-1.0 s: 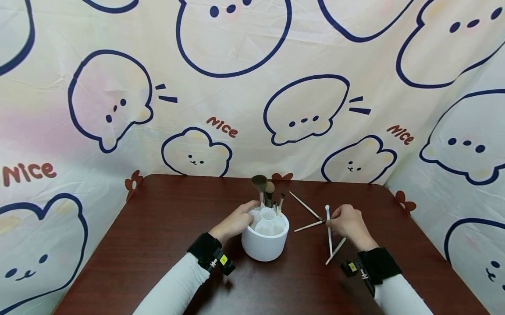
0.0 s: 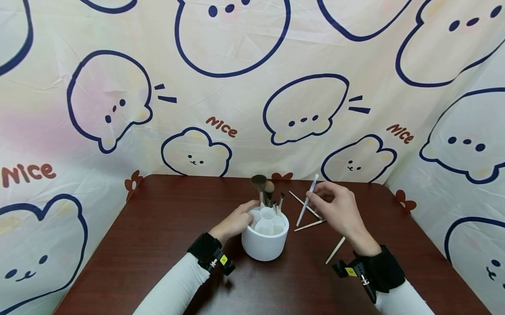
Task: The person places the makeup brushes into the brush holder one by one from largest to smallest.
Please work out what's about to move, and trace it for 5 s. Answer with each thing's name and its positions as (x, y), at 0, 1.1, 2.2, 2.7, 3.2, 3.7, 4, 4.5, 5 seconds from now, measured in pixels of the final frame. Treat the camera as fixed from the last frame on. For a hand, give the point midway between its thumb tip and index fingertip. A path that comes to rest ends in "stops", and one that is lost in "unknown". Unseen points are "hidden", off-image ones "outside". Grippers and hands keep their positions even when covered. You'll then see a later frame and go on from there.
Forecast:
white makeup brush with white tip: (307, 200) (285, 209) (283, 205) (282, 204) (278, 201) stops
cream makeup brush with small brown tip: (337, 249) (337, 249) (337, 249) (345, 252) (345, 243) (309, 201) (300, 196) (287, 202) (283, 206)
right hand: (317, 195) (292, 213) (347, 221) (355, 236) (349, 225) (323, 189) (315, 186) (299, 197) (292, 207)

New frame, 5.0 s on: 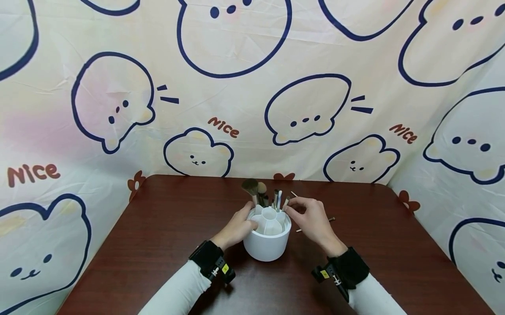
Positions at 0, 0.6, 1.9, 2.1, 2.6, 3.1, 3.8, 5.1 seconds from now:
thin makeup brush with dark tip: (300, 230) (300, 230) (341, 236) (342, 234) (317, 216) (305, 204) (289, 217) (288, 215)
slim cream makeup brush: (294, 195) (294, 195) (294, 195) (294, 195) (294, 195) (294, 195) (294, 195) (304, 203)
right hand: (293, 207) (320, 209) (348, 231) (347, 227) (326, 208) (317, 196) (298, 211) (317, 205)

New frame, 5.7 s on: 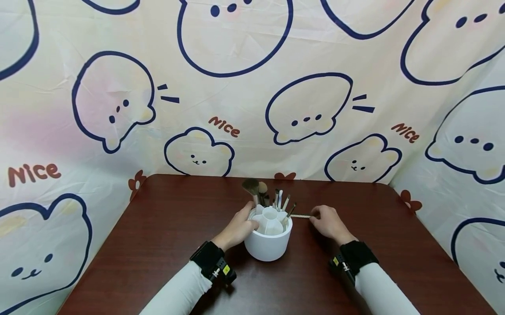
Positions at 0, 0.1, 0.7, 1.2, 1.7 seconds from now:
slim cream makeup brush: (305, 217) (306, 226) (333, 242) (325, 227) hidden
right hand: (319, 216) (320, 219) (330, 225) (329, 224) unknown

